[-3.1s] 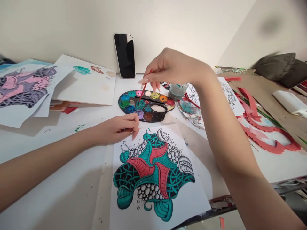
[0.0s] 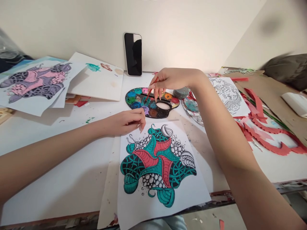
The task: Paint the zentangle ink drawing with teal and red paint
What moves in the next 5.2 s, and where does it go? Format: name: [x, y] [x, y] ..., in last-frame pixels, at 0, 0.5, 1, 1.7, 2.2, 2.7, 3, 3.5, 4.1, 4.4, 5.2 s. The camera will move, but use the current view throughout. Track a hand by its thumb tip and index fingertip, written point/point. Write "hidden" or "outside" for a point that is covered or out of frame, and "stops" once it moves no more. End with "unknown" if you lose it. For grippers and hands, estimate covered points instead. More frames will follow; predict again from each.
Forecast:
thin red paintbrush: [151, 88] [151, 88] [151, 85] [144, 81] [144, 81] [146, 79] [151, 74] [150, 80] [150, 83] [152, 84] [153, 80]
right hand: [148, 89]/[150, 97] [148, 87]/[153, 95] [145, 84]/[153, 92] [141, 79]/[141, 85] [141, 72]/[144, 83] [143, 70]/[146, 80] [146, 60]/[150, 75] [139, 74]/[148, 86] [144, 82]/[147, 91] [148, 85]/[150, 94] [146, 78]/[151, 88]

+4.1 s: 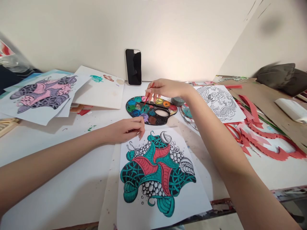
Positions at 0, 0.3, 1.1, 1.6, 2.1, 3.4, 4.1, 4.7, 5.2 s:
thin red paintbrush: [149, 93] [151, 93] [152, 91] [166, 124] [184, 138] stops
left hand: [139, 130]/[140, 140] [139, 130]/[140, 140] [138, 130]/[139, 139] [142, 135]/[136, 136] [141, 139]/[133, 138] [140, 138]/[134, 140] [141, 139]/[135, 142] stops
right hand: [143, 92]/[147, 100] [147, 94]/[149, 102] [145, 89]/[150, 97] [165, 111]/[161, 126] [165, 128]/[172, 141] [164, 127]/[171, 142] [165, 128]/[172, 142] [164, 128]/[171, 142] [163, 132]/[177, 143]

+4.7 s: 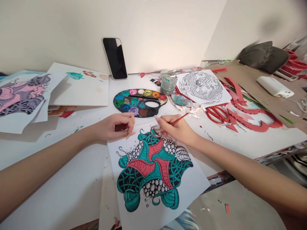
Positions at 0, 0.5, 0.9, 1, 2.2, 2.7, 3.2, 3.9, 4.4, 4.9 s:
right hand: [154, 117]/[163, 131] [154, 122]/[169, 131] [152, 122]/[169, 131] [153, 121]/[168, 130] [153, 124]/[168, 131] [153, 124]/[171, 128] [152, 122]/[169, 129] [150, 120]/[167, 131] [152, 117]/[164, 130] [153, 117]/[164, 129]

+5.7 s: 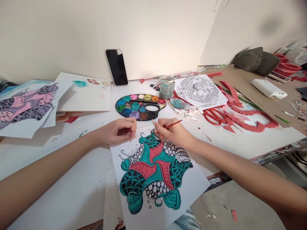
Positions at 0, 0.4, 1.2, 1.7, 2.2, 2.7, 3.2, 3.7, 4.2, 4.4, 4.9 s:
thin red paintbrush: [169, 126] [170, 124] [170, 124] [171, 124] [172, 125] [174, 126] [173, 125] [177, 123] [175, 122] [165, 113] [134, 89]
left hand: [134, 136]/[130, 141] [132, 136]/[129, 141] [133, 136]/[129, 140] [133, 136]/[130, 141] [133, 137]/[130, 141] [133, 137]/[130, 141] [134, 136]/[131, 141] [136, 134]/[130, 138] [137, 132]/[136, 130] stops
right hand: [152, 122]/[162, 133] [151, 122]/[162, 132] [152, 121]/[162, 131] [154, 123]/[163, 133] [152, 128]/[170, 132] [152, 128]/[172, 130] [150, 127]/[170, 131] [166, 111]/[162, 129] [166, 111]/[165, 127] [164, 111]/[158, 122] [122, 84]/[136, 97]

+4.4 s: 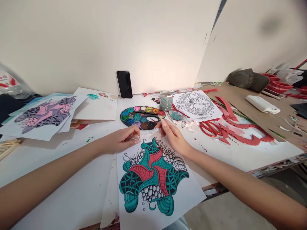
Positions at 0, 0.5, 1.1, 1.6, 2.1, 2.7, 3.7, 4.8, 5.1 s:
thin red paintbrush: [162, 124] [137, 103] [134, 102] [145, 105] [173, 133] stops
right hand: [161, 122]/[156, 131] [127, 99]/[139, 109] [128, 93]/[133, 106] [145, 89]/[143, 107] [154, 129]/[166, 140] [154, 131]/[165, 142] [154, 129]/[165, 141] [154, 130]/[166, 140] [154, 134]/[170, 140]

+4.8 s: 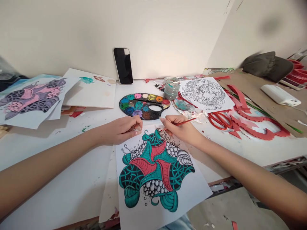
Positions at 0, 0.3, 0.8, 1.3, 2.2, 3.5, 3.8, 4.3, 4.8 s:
right hand: [158, 120]/[172, 132] [159, 124]/[176, 131] [158, 125]/[177, 131] [156, 128]/[177, 131] [157, 124]/[174, 133] [159, 122]/[174, 132] [158, 124]/[174, 134] [155, 130]/[177, 132] [157, 128]/[177, 130]

